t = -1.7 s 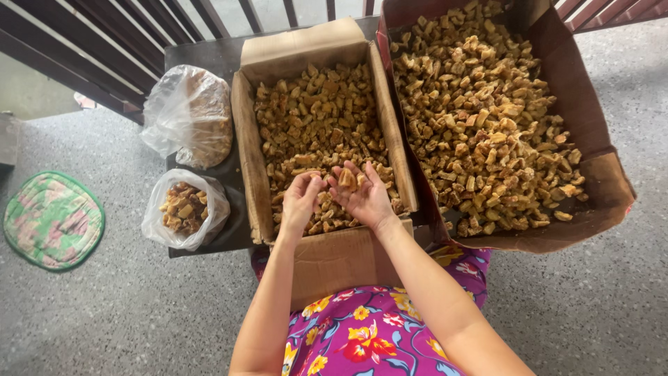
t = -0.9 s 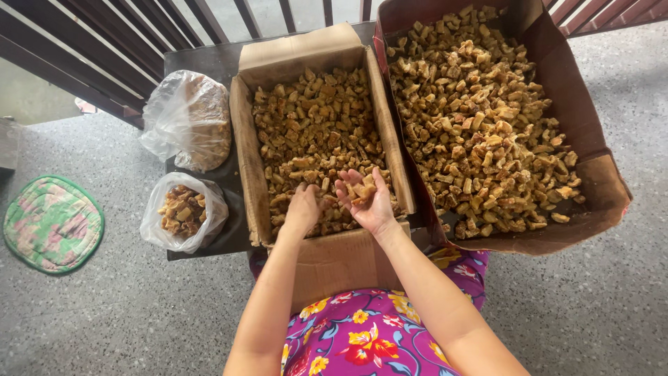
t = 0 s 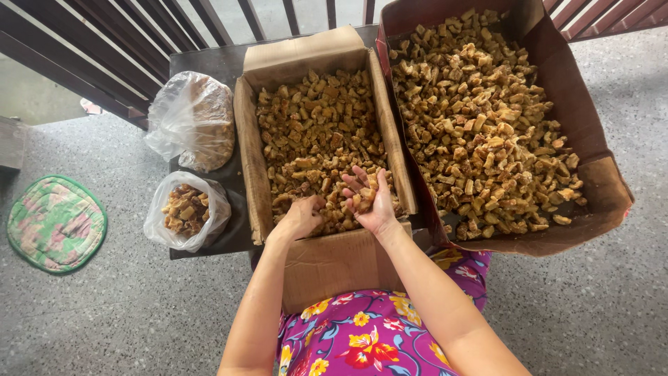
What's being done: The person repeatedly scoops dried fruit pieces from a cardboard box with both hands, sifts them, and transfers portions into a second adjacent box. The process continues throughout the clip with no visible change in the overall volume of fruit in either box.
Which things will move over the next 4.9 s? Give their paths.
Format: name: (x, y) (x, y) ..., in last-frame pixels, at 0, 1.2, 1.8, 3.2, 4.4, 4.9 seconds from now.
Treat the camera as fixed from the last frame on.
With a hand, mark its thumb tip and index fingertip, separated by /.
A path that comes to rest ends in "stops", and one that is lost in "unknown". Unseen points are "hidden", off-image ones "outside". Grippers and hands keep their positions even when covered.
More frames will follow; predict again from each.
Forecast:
left hand: (321, 216)/(323, 202) (309, 186)/(306, 175) (304, 207)/(311, 196) (300, 211)/(295, 197) (313, 210)/(292, 200) (317, 164)/(334, 166)
right hand: (382, 168)/(356, 167) (381, 166)/(363, 171) (376, 171)/(356, 164) (380, 163)/(363, 171) (346, 187)/(346, 176) (361, 172)/(343, 176)

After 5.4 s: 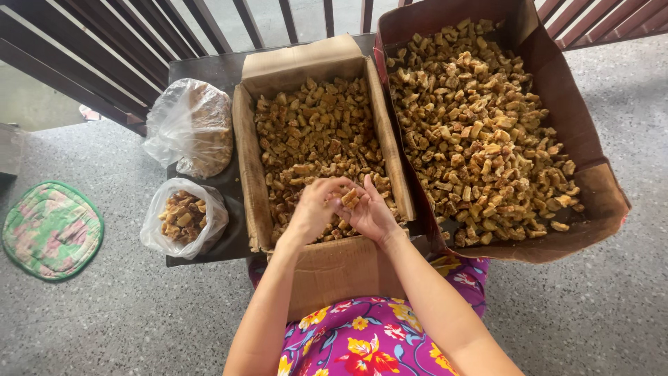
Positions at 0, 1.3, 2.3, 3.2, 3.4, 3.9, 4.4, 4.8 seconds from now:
handful of dried fruit pieces: (351, 197) (342, 198) (352, 198) (358, 201) (360, 201) (355, 201) (366, 194) (363, 198)
left hand: (340, 200)/(345, 179) (324, 185)/(332, 185) (319, 190)/(333, 184) (311, 226)/(307, 210) (302, 208)/(304, 203) (330, 184)/(336, 177) (321, 209)/(332, 198) (313, 194)/(315, 188)
right hand: (370, 176)/(342, 180) (353, 188)/(341, 186) (372, 172)/(351, 178) (372, 174)/(354, 177) (371, 175)/(355, 177) (369, 173)/(347, 180) (386, 175)/(362, 171) (383, 174)/(356, 170)

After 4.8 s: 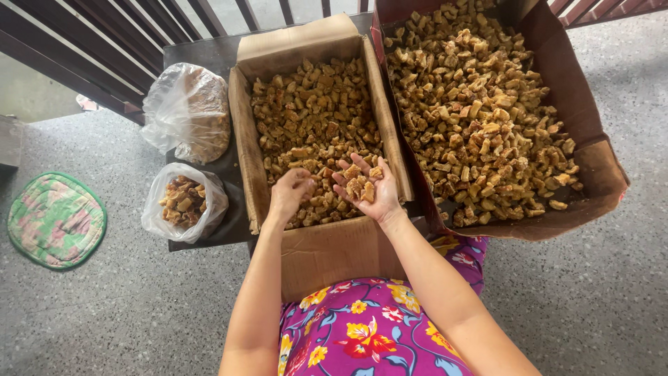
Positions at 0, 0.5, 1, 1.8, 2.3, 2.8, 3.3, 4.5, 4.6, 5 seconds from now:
handful of dried fruit pieces: (361, 183) (362, 181) (365, 180) (353, 190) (351, 186) (351, 186) (370, 180) (368, 184) (369, 182) (445, 121)
left hand: (311, 180)/(312, 174) (333, 162)/(331, 147) (315, 195)/(313, 170) (345, 161)/(353, 162) (332, 161)/(331, 143) (302, 176)/(301, 164) (324, 171)/(325, 156) (312, 194)/(313, 184) (310, 205)/(309, 197) (312, 198)/(309, 193)
right hand: (381, 158)/(353, 155) (383, 155)/(356, 155) (392, 158)/(366, 158) (369, 155)/(342, 164) (371, 158)/(346, 162) (368, 160)/(346, 161) (384, 165)/(371, 160) (375, 160)/(364, 161) (376, 159)/(365, 161) (458, 98)/(446, 99)

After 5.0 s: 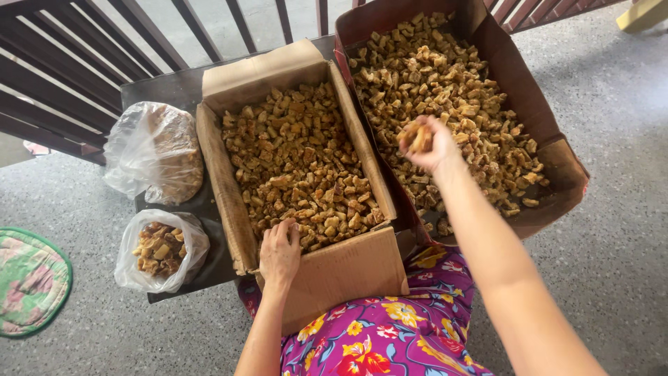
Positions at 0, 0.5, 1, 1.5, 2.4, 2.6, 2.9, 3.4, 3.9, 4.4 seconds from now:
handful of dried fruit pieces: hidden hidden hidden (337, 184) (312, 209) (318, 206) (318, 208) (317, 209) (311, 211) (312, 219)
left hand: (296, 226)/(292, 221) (328, 192)/(321, 175) (341, 209)/(336, 192) (283, 214)/(276, 199) (306, 213)/(306, 206) (297, 210)/(294, 199) (301, 213)/(302, 203) (311, 218)/(303, 204) (304, 213)/(304, 201) (301, 214)/(304, 214)
right hand: (427, 115)/(415, 117) (389, 164)/(393, 148) (352, 189)/(339, 170) (335, 194)/(332, 184) (317, 215)/(310, 204) (320, 211)/(315, 199) (325, 213)/(317, 200) (320, 219)/(313, 195) (318, 218)/(312, 204) (316, 213)/(308, 213)

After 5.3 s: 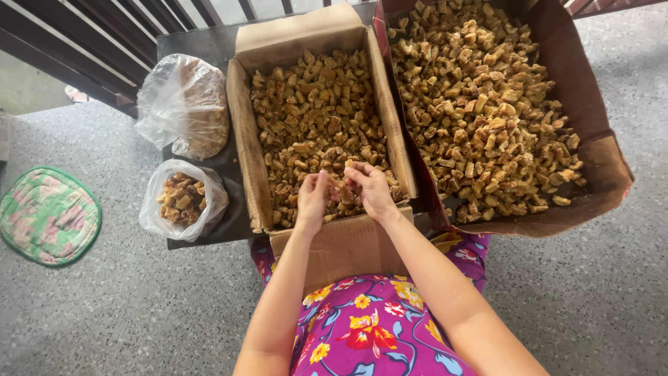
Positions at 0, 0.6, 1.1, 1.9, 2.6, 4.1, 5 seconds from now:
handful of dried fruit pieces: (350, 178) (362, 176) (442, 126) (381, 148) (351, 171) (351, 164) (358, 162)
left hand: (324, 173)/(328, 178) (337, 155)/(338, 143) (402, 199)/(391, 161) (315, 181)/(319, 172) (315, 169)/(313, 157) (336, 147)/(339, 129) (310, 180)/(310, 169)
right hand: (350, 170)/(347, 164) (383, 149)/(358, 155) (453, 106)/(441, 109) (396, 129)/(381, 129) (370, 146)/(344, 148) (373, 140)/(341, 141) (381, 142)/(358, 138)

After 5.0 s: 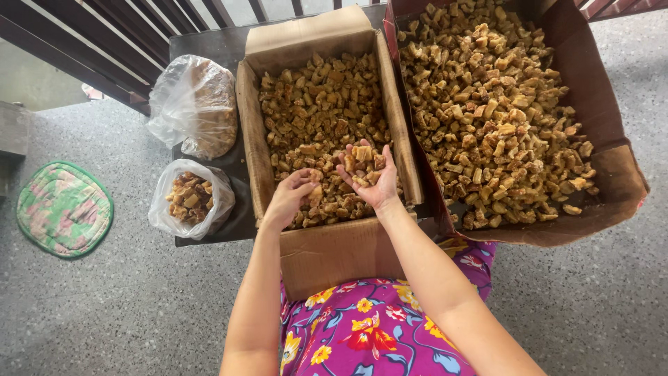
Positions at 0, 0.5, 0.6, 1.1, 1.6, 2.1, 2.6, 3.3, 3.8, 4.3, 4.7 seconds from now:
handful of dried fruit pieces: hidden hidden hidden hidden hidden hidden hidden hidden (349, 190) (384, 174) (380, 171)
left hand: (315, 182)/(315, 171) (350, 156)/(354, 148) (354, 160)/(360, 152) (325, 195)/(329, 181) (323, 194)/(325, 186) (334, 170)/(337, 159) (349, 208)/(351, 201) (347, 213)/(349, 199) (339, 177)/(339, 166) (362, 173)/(371, 152) (313, 199)/(310, 176)
right hand: (387, 145)/(364, 141) (382, 143)/(353, 142) (380, 143)/(352, 142) (388, 145)/(371, 140) (385, 144)/(364, 138) (379, 146)/(363, 143) (393, 146)/(374, 141) (507, 8)/(497, 15) (353, 158)/(340, 169) (392, 154)/(383, 157) (385, 153)/(378, 154)

